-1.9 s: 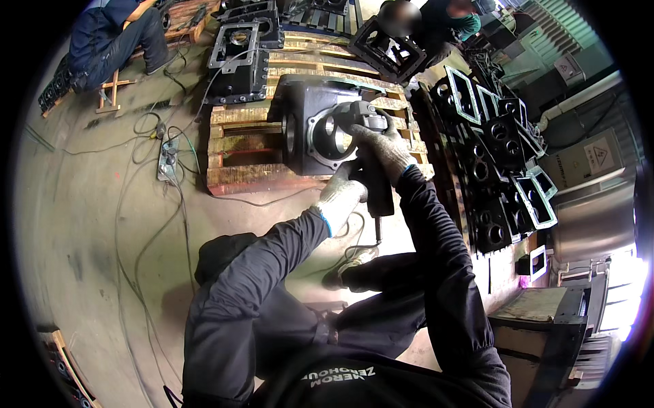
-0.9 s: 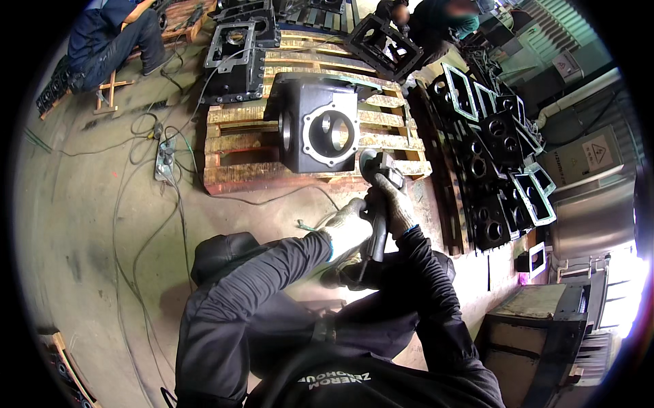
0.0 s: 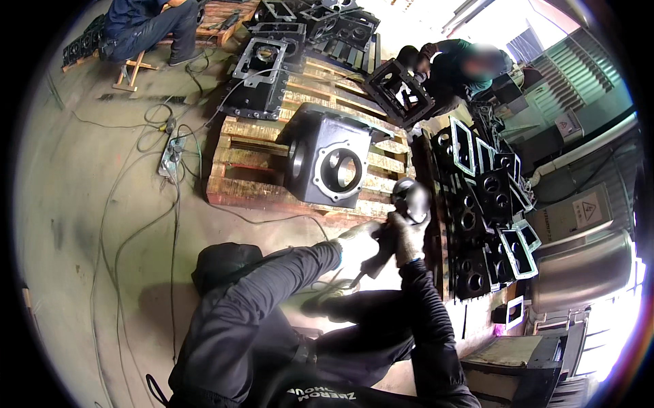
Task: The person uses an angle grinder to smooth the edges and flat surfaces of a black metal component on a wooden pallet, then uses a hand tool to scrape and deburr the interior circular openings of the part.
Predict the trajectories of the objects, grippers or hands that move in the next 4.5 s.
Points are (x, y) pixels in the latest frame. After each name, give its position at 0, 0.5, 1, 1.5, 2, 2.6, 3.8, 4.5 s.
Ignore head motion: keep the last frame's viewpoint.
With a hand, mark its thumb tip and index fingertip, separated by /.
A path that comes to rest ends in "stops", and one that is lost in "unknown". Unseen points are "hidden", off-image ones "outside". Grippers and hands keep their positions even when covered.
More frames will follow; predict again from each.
angle grinder: (395, 226) (420, 245) (421, 238) (418, 232) (422, 230) (430, 226) (441, 256) (451, 278)
black cast metal housing with round openings: (329, 156) (329, 156) (329, 156) (329, 156) (332, 153) (332, 178) (376, 184) (354, 189)
left hand: (372, 247)/(381, 235) (357, 227)/(374, 222) (314, 152)/(324, 134) (298, 107)/(296, 100) (308, 118)/(303, 109) (304, 142)/(293, 130) (399, 169)/(388, 155) (412, 207)/(410, 203)
right hand: (392, 215)/(422, 207) (438, 224)/(435, 221) (445, 218)/(452, 217) (439, 212)/(431, 212) (447, 213)/(450, 218) (457, 208)/(458, 215) (470, 241)/(459, 242) (472, 265)/(460, 265)

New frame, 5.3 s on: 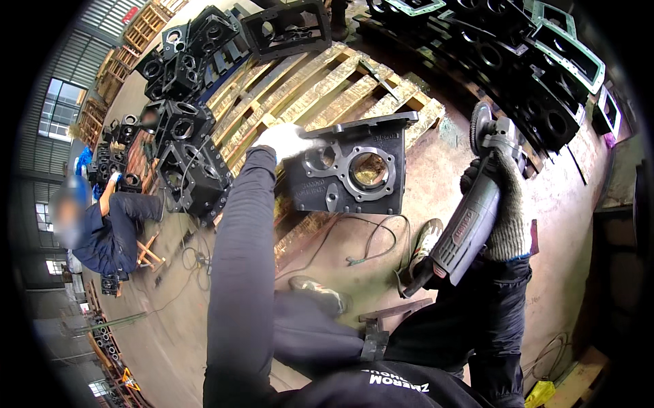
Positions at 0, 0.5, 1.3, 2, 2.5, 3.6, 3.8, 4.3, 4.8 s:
angle grinder: (477, 204) (444, 196) (457, 197) (458, 202) (460, 207) (437, 207) (439, 204) (429, 203) (440, 199)
black cast metal housing with round openings: (347, 166) (344, 168) (323, 163) (325, 156) (321, 160) (327, 161) (329, 162) (325, 175) (329, 172)
left hand: (325, 146)/(302, 140) (319, 156)/(289, 155) (293, 157)/(266, 168) (289, 152)/(273, 161) (281, 163)/(268, 163) (341, 112)/(314, 111) (331, 118)/(314, 116) (320, 134)/(309, 131) (341, 133)/(327, 112)
right hand: (501, 153)/(483, 157) (463, 142)/(450, 150) (476, 149)/(461, 152) (472, 156)/(463, 162) (474, 160)/(463, 166) (448, 158)/(437, 166) (452, 153)/(441, 161) (438, 160)/(432, 163) (453, 154)/(442, 159)

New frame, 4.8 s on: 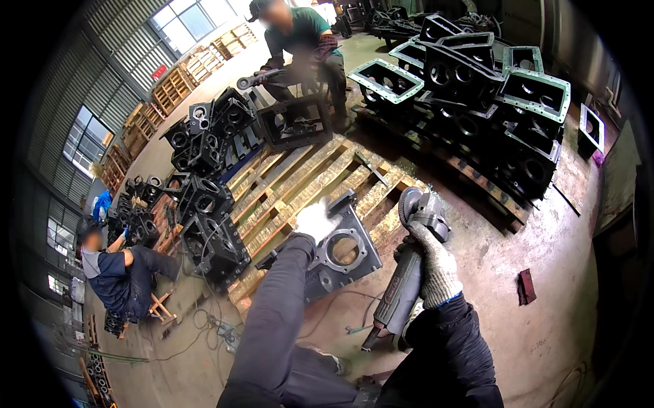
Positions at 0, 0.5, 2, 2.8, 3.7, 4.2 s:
angle grinder: (411, 265) (391, 263) (397, 287) (403, 273) (397, 275) (395, 275)
left hand: (338, 218)/(327, 201) (354, 292)/(356, 280) (405, 334)/(404, 310) (406, 319)/(396, 320) (403, 318)/(393, 323) (398, 321)/(387, 327)
right hand: (417, 227)/(412, 232) (382, 238)/(418, 211) (378, 275)/(416, 235) (389, 257)/(395, 253) (383, 260)/(391, 256) (383, 258)/(391, 255)

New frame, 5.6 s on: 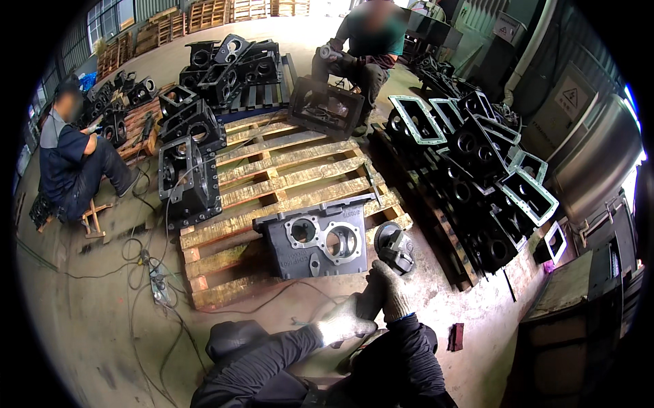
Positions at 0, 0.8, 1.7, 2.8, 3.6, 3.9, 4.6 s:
angle grinder: (379, 284) (388, 275) (332, 260) (333, 268) (331, 278) (346, 281) (340, 280)
left hand: (373, 325)/(361, 325) (383, 325)/(367, 306) (327, 276)/(346, 280) (331, 283)/(344, 288) (338, 292)/(355, 298) (345, 300)/(356, 302) (341, 298)/(351, 302)
right hand: (377, 266)/(392, 258) (388, 253)/(411, 251) (306, 249)/(329, 223) (315, 260)/(332, 227) (304, 275)/(320, 236) (321, 273)/(344, 240) (314, 274)/(337, 240)

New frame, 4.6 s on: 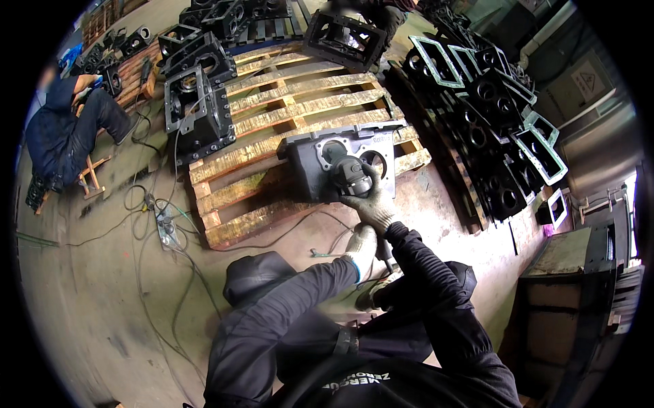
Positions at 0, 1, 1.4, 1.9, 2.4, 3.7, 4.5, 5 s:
angle grinder: (368, 208) (389, 205) (386, 201) (388, 200) (390, 199) (387, 198) (383, 198) (405, 193)
left hand: (367, 227)/(376, 232) (373, 216)/(380, 220) (364, 216)/(370, 217) (361, 217)/(368, 220) (360, 212)/(371, 212) (365, 224)/(365, 215) (360, 226)/(356, 218) (400, 201)/(403, 210)
right hand: (344, 201)/(366, 167) (383, 193)/(406, 170) (388, 181)/(410, 163) (391, 178)/(413, 163) (390, 178)/(416, 163) (389, 169)/(415, 162) (387, 172)/(415, 163) (407, 171)/(412, 166)

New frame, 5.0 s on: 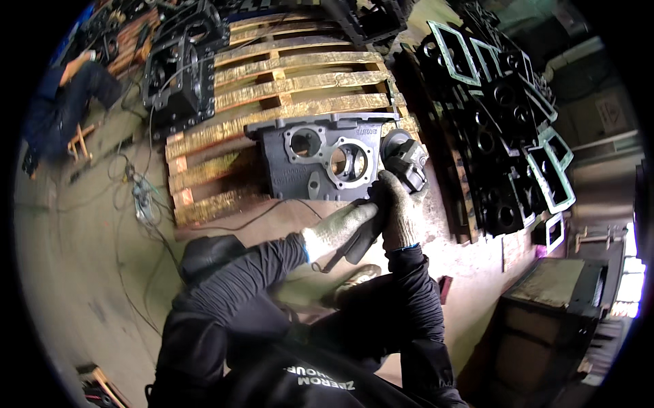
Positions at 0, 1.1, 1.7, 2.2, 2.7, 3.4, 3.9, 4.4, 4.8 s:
angle grinder: (383, 201) (389, 214) (378, 208) (378, 214) (382, 217) (358, 212) (366, 222) stops
left hand: (375, 210)/(379, 219) (378, 275)/(370, 230) (371, 266)/(364, 232) (370, 263)/(367, 241) (375, 258)/(374, 237) (350, 254)/(353, 240) (365, 270)/(357, 268) (364, 268)/(356, 264) (360, 271)/(360, 247)
right hand: (388, 177)/(398, 169) (387, 208)/(399, 194) (387, 195)/(375, 198) (369, 210)/(364, 211) (375, 205)/(372, 207) (352, 197)/(374, 193) (364, 206)/(370, 204) stops

